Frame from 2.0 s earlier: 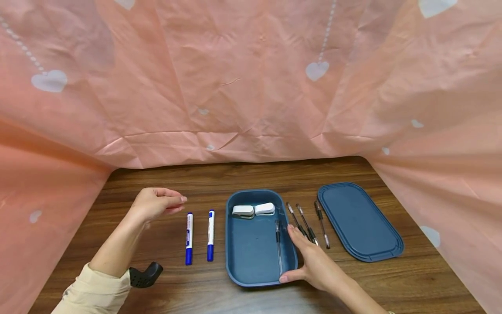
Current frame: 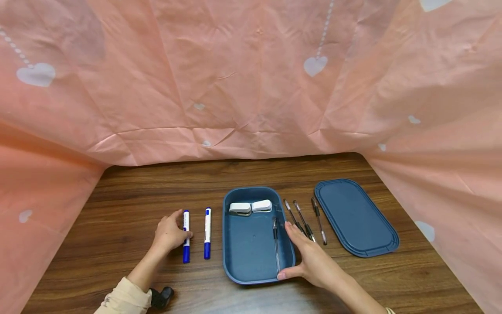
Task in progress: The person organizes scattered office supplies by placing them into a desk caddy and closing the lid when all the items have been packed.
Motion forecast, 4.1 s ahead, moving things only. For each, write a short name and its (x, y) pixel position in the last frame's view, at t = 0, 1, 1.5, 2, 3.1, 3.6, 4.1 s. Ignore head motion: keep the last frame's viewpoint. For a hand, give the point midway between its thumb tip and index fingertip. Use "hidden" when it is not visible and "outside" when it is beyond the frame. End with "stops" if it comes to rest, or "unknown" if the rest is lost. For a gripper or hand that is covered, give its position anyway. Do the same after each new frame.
white marker with blue cap: (187, 236) (192, 221) (207, 214) (233, 220) (263, 241) (266, 245) (268, 246)
left hand: (190, 223) (194, 207) (209, 198) (235, 204) (266, 225) (270, 229) (273, 231)

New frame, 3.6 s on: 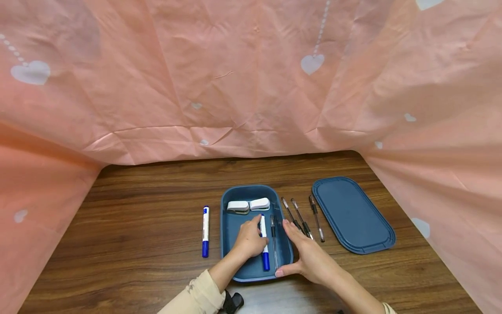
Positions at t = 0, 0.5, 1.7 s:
left hand: (268, 227) (271, 229) (258, 212)

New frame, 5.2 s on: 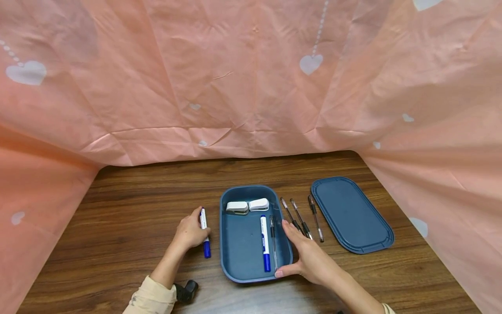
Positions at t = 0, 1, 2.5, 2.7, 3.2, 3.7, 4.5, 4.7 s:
white marker with blue cap: (205, 233) (217, 212) (255, 243) stops
left hand: (208, 218) (219, 196) (259, 227) (260, 228) (261, 231) (262, 230) (261, 226) (260, 224)

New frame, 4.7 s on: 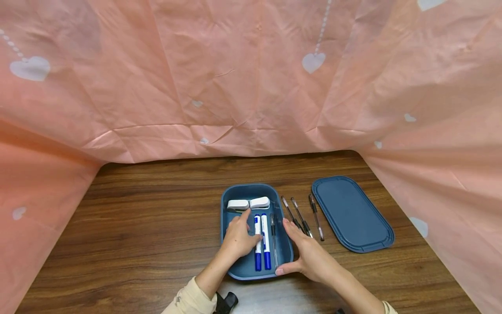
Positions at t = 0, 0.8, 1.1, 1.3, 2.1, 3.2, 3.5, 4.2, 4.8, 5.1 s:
left hand: (261, 222) (257, 214) (254, 207) (250, 201) (241, 222) (236, 250) stops

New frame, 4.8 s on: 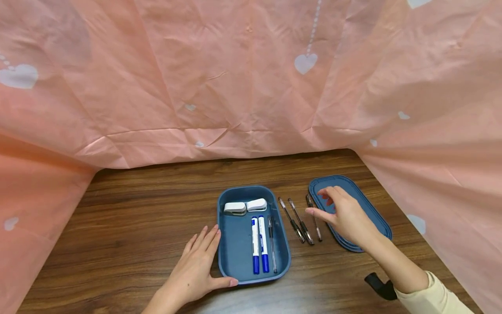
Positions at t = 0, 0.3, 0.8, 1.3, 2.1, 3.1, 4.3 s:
clear pen with black cap: (314, 218) (314, 218) (314, 218) (314, 218) (313, 217) (301, 205) (233, 240)
right hand: (317, 204) (326, 193) (324, 214) (322, 223) (321, 226) (309, 216) (241, 253)

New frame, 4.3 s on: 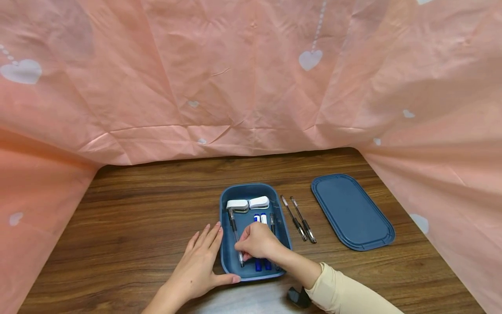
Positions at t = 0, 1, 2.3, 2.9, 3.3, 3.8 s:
right hand: (243, 250) (238, 259) (238, 258) (238, 254) (237, 253) (262, 214)

